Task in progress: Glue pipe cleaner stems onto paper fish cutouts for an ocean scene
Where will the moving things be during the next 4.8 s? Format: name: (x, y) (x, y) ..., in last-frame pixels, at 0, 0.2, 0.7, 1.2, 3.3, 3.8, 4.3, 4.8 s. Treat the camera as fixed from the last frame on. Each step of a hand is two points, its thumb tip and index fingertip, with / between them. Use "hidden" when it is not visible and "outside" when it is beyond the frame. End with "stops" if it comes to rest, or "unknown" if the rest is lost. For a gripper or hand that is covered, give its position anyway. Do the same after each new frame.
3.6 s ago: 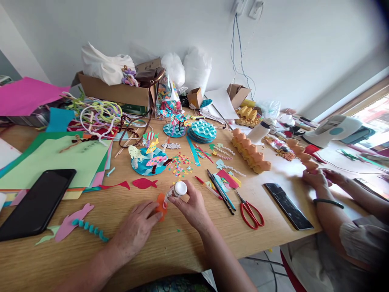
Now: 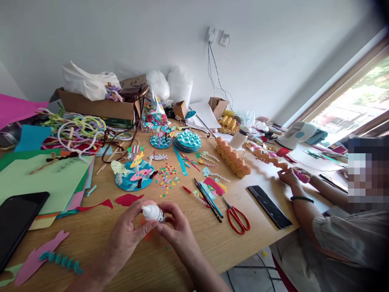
small white glue bottle: (153, 213) (158, 212) (192, 169) stops
dark brown coiled pipe cleaner: (63, 157) (63, 157) (63, 157) (63, 157) (63, 157) (56, 155) (31, 128) (156, 192)
left hand: (158, 218)/(157, 207) (161, 214)/(161, 202) (139, 230)/(146, 226) (134, 233)/(143, 229) (55, 157)/(51, 154) (54, 157)/(50, 154) (47, 130)/(45, 128) (147, 192)/(151, 189)
right hand: (156, 223)/(157, 211) (155, 218)/(156, 208) (188, 176)/(190, 173) (204, 188)/(202, 190) (177, 225)/(176, 229) (177, 224)/(177, 229) unknown

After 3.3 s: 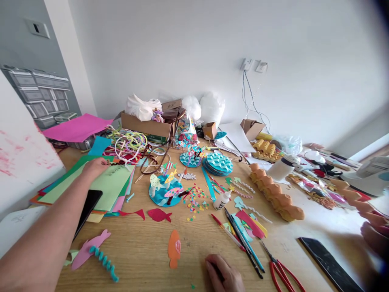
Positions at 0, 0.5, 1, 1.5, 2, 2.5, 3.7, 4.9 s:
dark brown coiled pipe cleaner: (114, 164) (114, 162) (109, 143) (196, 218) (196, 228) (197, 235) (194, 250) (183, 241)
left hand: (110, 163)/(108, 159) (110, 163)/(108, 160) (114, 143)/(113, 141) (184, 214)/(187, 212) (187, 226)/(187, 221) (182, 230)/(177, 229) (184, 244)/(186, 245) (169, 253)/(174, 254)

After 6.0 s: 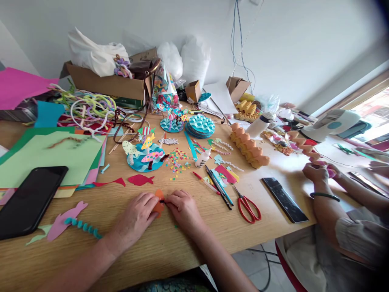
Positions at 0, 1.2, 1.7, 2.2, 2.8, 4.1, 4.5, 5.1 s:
orange paper fish: (159, 201) (158, 203) (158, 203) (158, 203) (158, 200) (172, 188) (158, 204) (159, 204)
dark brown coiled pipe cleaner: (163, 202) (163, 202) (162, 201) (162, 201) (169, 200) (180, 206) (162, 203) (163, 204)
left hand: (154, 209)/(160, 202) (144, 197)/(156, 199) (143, 197)/(152, 198) (143, 198)/(153, 198) (144, 199)/(149, 191) (143, 198)/(146, 191) (143, 208)/(154, 206) (150, 207)/(162, 203)
right hand: (165, 203)/(163, 204) (165, 202)/(163, 203) (164, 204)/(164, 206) (163, 205)/(164, 206) (167, 199)/(163, 201) (177, 196)/(177, 197) (165, 203)/(163, 204) (165, 205)/(165, 208)

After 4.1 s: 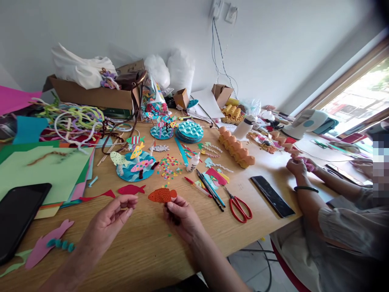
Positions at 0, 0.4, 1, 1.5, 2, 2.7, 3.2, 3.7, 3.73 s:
orange paper fish: (162, 195) (150, 214) (151, 214) (150, 214) (151, 213) (150, 213) stops
dark brown coiled pipe cleaner: (171, 213) (154, 212) (155, 213) (154, 212) (155, 212) (154, 211) (154, 208) (152, 210) (152, 210)
left hand: (133, 209)/(136, 201) (133, 219)/(146, 216) (141, 217)/(155, 212) (136, 215)/(155, 209) (140, 216)/(156, 214) (136, 208)/(146, 200) (140, 206)/(144, 197) (146, 209)/(149, 198) (146, 209)/(149, 198)
right hand: (167, 204)/(168, 204) (157, 212)/(156, 213) (158, 214)/(158, 217) (158, 214)/(158, 217) (156, 215)/(158, 217) (157, 214)/(157, 214) (158, 209)/(155, 211) (158, 212)/(156, 215) (158, 212)/(156, 216)

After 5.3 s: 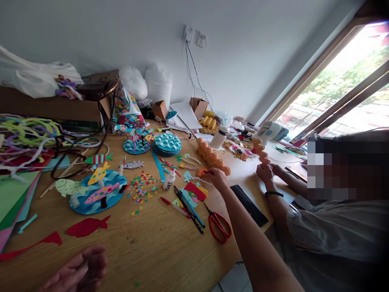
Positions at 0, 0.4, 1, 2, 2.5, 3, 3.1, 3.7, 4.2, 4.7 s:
orange paper fish: (203, 173) (201, 173) (200, 172) (193, 177) stops
dark brown coiled pipe cleaner: (207, 172) (204, 174) (205, 176) (203, 184) stops
red paper fish: (87, 227) (87, 227) (87, 227) (87, 227) (88, 226) (86, 229) (86, 231) (123, 254) (96, 261) (83, 273)
right hand: (208, 172)/(207, 173) (203, 173)/(204, 172) (206, 170)/(204, 172) (107, 259)/(102, 266) (116, 248)/(110, 256) (118, 244)/(112, 251) (118, 242)/(116, 240) (126, 255)/(123, 258) (131, 257)/(114, 257) (117, 252)/(125, 239)

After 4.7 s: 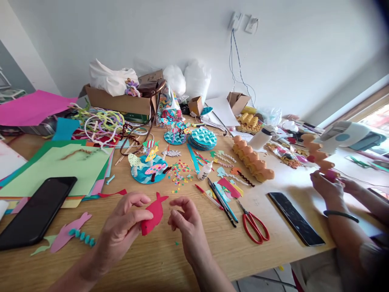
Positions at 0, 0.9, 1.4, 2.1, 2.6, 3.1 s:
red paper fish: (153, 215) (157, 208) (151, 206) (156, 219) (153, 216) (151, 219)
left hand: (144, 215)/(154, 218) (156, 210)/(155, 214) (150, 207)/(151, 209) (151, 235)/(154, 241) (144, 229)/(156, 230) (118, 187)/(128, 185)
right hand: (170, 211)/(173, 206) (159, 210)/(159, 217) (166, 207)/(168, 193) (162, 215)/(154, 208) (157, 214)/(154, 215) (156, 220)/(151, 225)

